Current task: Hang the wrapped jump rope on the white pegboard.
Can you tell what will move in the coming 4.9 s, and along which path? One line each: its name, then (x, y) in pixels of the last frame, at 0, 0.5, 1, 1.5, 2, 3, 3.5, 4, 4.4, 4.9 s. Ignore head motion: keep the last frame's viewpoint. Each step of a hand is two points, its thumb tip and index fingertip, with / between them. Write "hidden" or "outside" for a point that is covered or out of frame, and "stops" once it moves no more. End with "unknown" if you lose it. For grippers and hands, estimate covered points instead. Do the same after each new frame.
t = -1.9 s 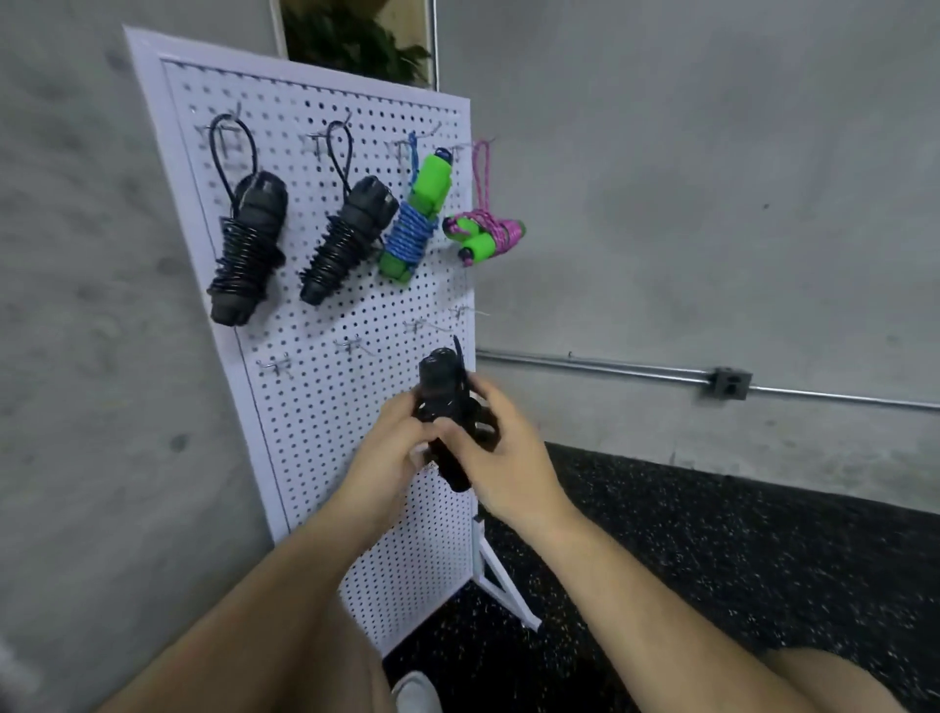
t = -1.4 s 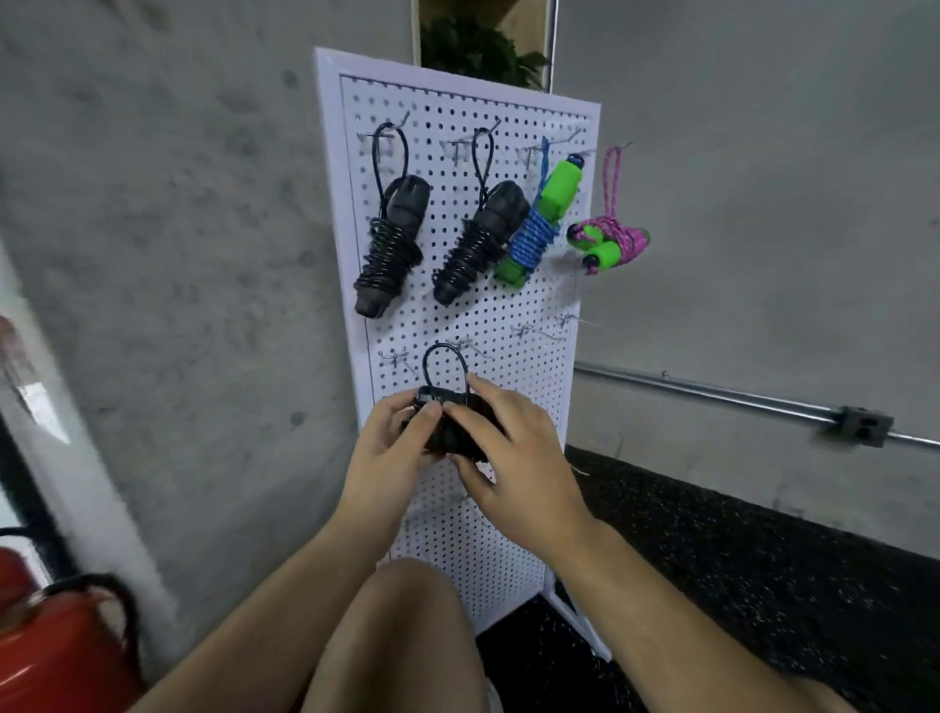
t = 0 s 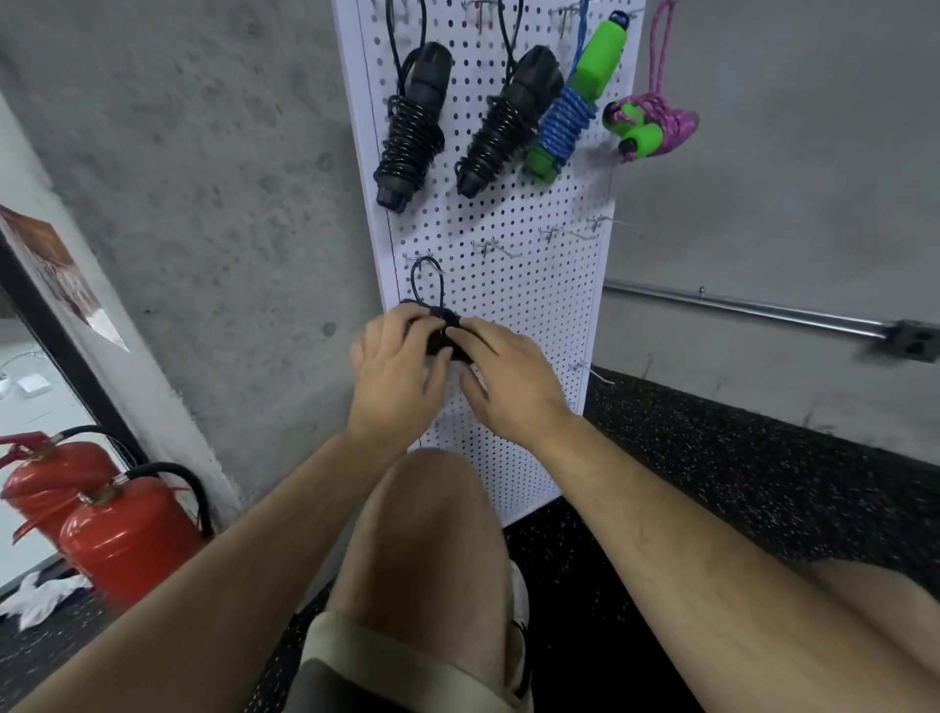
black wrapped jump rope: (438, 331) (418, 332) stops
black wrapped jump rope: hidden hidden outside outside (606, 623) (599, 326) (556, 314) (519, 309) (514, 312) (501, 320)
left hand: (448, 353)/(442, 325) (585, 508)/(583, 471) outside/(584, 694) outside/(591, 702) (600, 624)/(604, 597) (598, 350)/(575, 293) (555, 337)/(538, 307) (513, 329)/(500, 297) (507, 338)/(493, 310) (523, 375)/(531, 332)
right hand: (464, 366)/(457, 331) (605, 511)/(605, 477) outside/(603, 691) outside (609, 638)/(619, 629) (619, 321)/(629, 309) (562, 327)/(598, 270) (522, 313)/(549, 269) (518, 320)/(541, 278) (537, 371)/(542, 332)

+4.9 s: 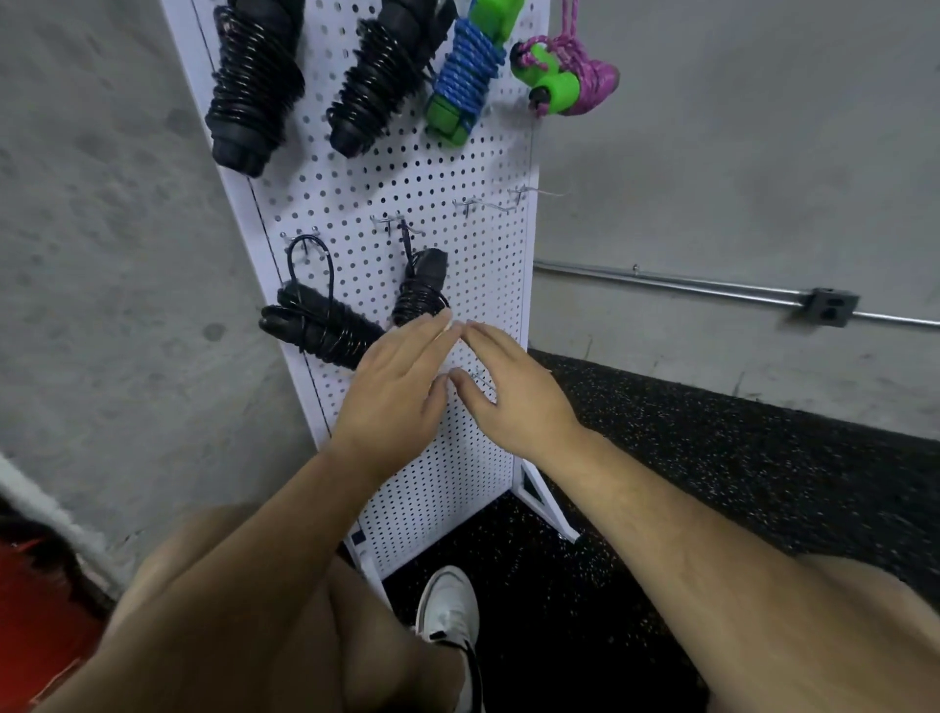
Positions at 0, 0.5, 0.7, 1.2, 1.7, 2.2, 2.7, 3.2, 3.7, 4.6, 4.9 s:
black wrapped jump rope: hidden hidden hidden (525, 571) (540, 540) (600, 363) (572, 283) (533, 256) (518, 258) (500, 269) (500, 269)
left hand: (441, 374)/(447, 322) (524, 511)/(525, 469) (529, 578)/(527, 537) (524, 590)/(511, 556) (533, 564)/(531, 537) (574, 387)/(588, 350) (546, 328)/(520, 265) (500, 284)/(491, 234) (488, 275)/(479, 230) (534, 368)/(535, 331) (593, 511)/(593, 475)
right hand: (456, 368)/(461, 322) (546, 513)/(544, 477) (558, 571)/(559, 534) (530, 592)/(535, 562) (541, 550)/(555, 518) (595, 359)/(625, 318) (584, 271)/(620, 241) (538, 265)/(561, 231) (520, 262)/(541, 238) (558, 366)/(557, 328) (606, 514)/(609, 474)

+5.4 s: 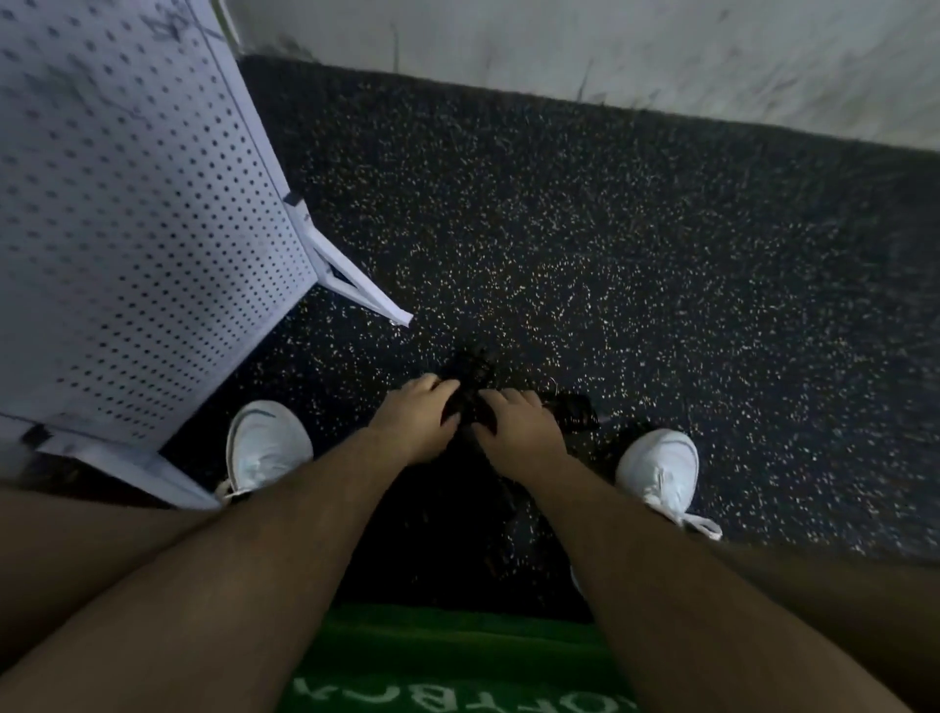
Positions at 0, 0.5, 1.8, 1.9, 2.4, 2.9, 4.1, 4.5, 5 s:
black wrapped jump rope: hidden (473, 454) outside outside outside outside outside stops
left hand: (458, 410)/(456, 374) (462, 456)/(473, 436) outside outside unknown
right hand: (474, 420)/(483, 390) (473, 476)/(490, 449) outside outside unknown

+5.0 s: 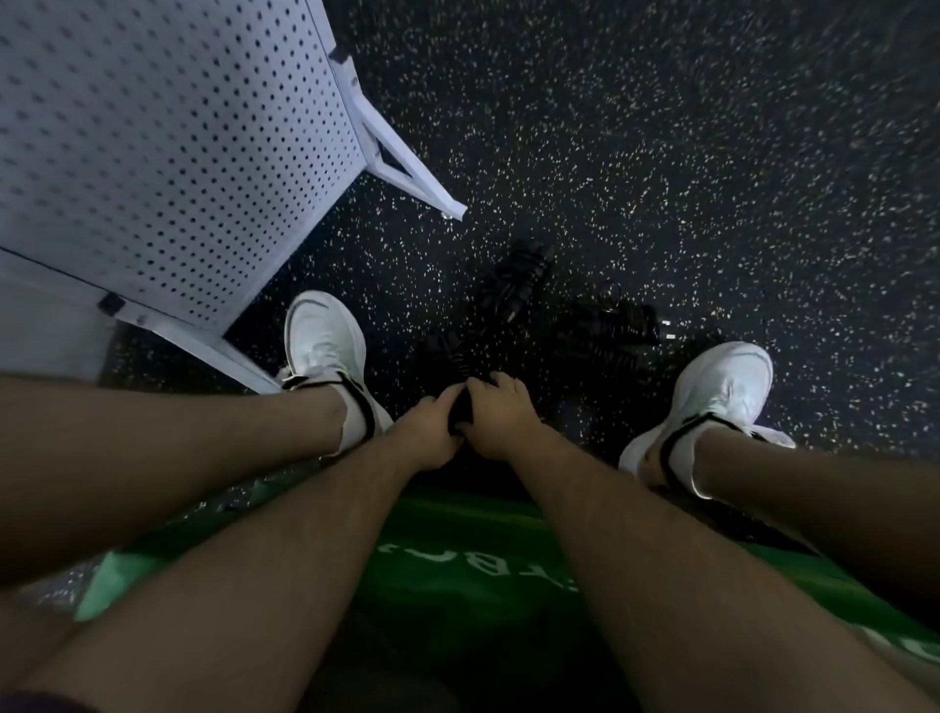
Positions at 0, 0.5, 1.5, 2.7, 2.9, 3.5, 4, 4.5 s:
black wrapped jump rope: (461, 410) (448, 380) (163, 116) (36, 213) (29, 198) outside stops
black wrapped jump rope: (513, 285) (513, 285) (513, 285) (513, 285) (513, 285) (513, 285) (513, 285) (532, 271)
left hand: (466, 436)/(466, 383) (467, 391)/(446, 375) (146, 167)/(74, 57) outside outside (110, 277)/(117, 267) (437, 311)/(433, 281) (510, 309)/(505, 277)
right hand: (458, 422)/(468, 387) (466, 371)/(465, 367) (148, 177)/(179, 37) outside outside (154, 285)/(139, 243) (457, 308)/(457, 288) (520, 297)/(531, 288)

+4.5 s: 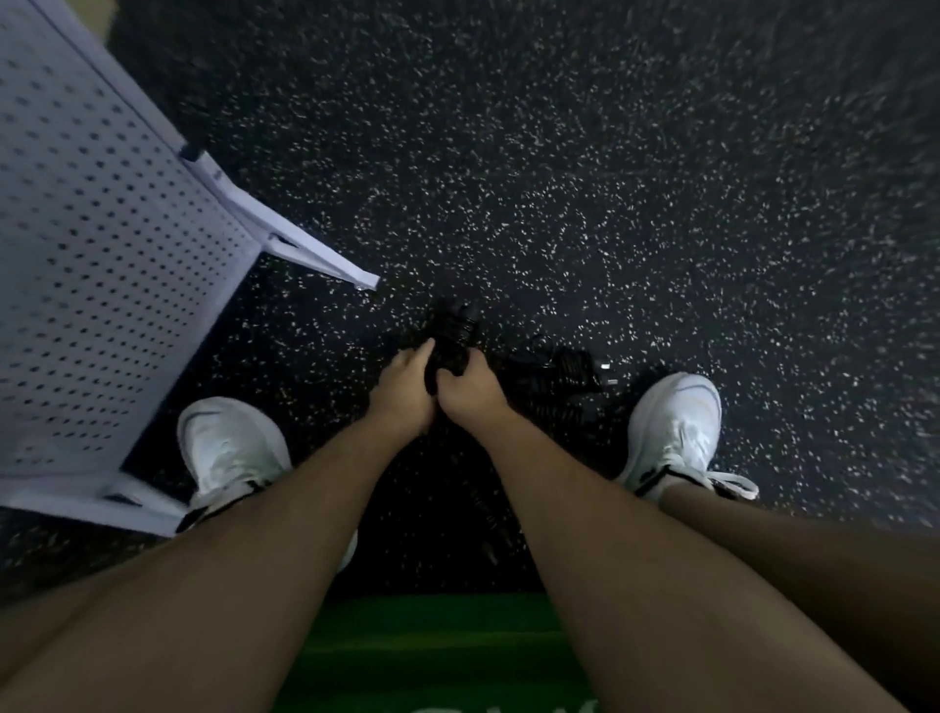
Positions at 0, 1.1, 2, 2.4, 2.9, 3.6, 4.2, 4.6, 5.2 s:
black wrapped jump rope: (449, 347) (102, 399) outside outside outside outside stops
black wrapped jump rope: hidden hidden hidden hidden hidden hidden (470, 515) (445, 479) (238, 400)
left hand: (439, 383)/(430, 346) outside/(9, 408) outside outside outside (207, 445)/(192, 391) (468, 549)/(475, 497) (424, 496)/(422, 465) (254, 429)/(212, 369)
right hand: (444, 372)/(459, 356) (134, 343)/(189, 339) outside outside outside (235, 451)/(203, 407) (472, 542)/(487, 496) (435, 505)/(465, 460) (271, 466)/(266, 412)

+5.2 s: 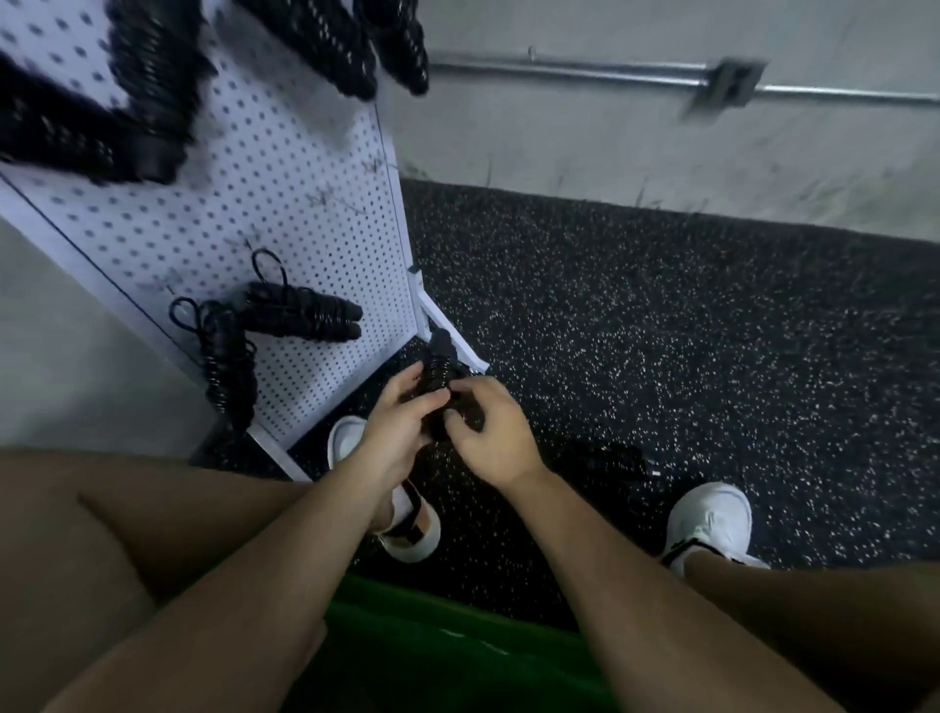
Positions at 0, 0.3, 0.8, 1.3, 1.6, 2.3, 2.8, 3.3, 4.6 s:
black wrapped jump rope: (438, 379) (440, 349) (407, 277) (387, 254) (375, 250) (363, 253) stops
black wrapped jump rope: hidden hidden hidden hidden hidden hidden hidden (588, 487) (457, 237)
left hand: (446, 393)/(428, 362) (431, 371)/(424, 332) (387, 311)/(379, 257) (365, 285)/(361, 240) (350, 296)/(352, 247) (412, 337)/(410, 312) (561, 467)/(568, 432) (566, 507)/(573, 480) (467, 262)/(441, 233)
right hand: (452, 411)/(453, 387) (440, 352)/(459, 321) (392, 293)/(429, 251) (377, 271)/(413, 239) (353, 269)/(391, 221) (428, 339)/(427, 318) (578, 488)/(594, 446) (589, 513)/(609, 479) (471, 254)/(478, 238)

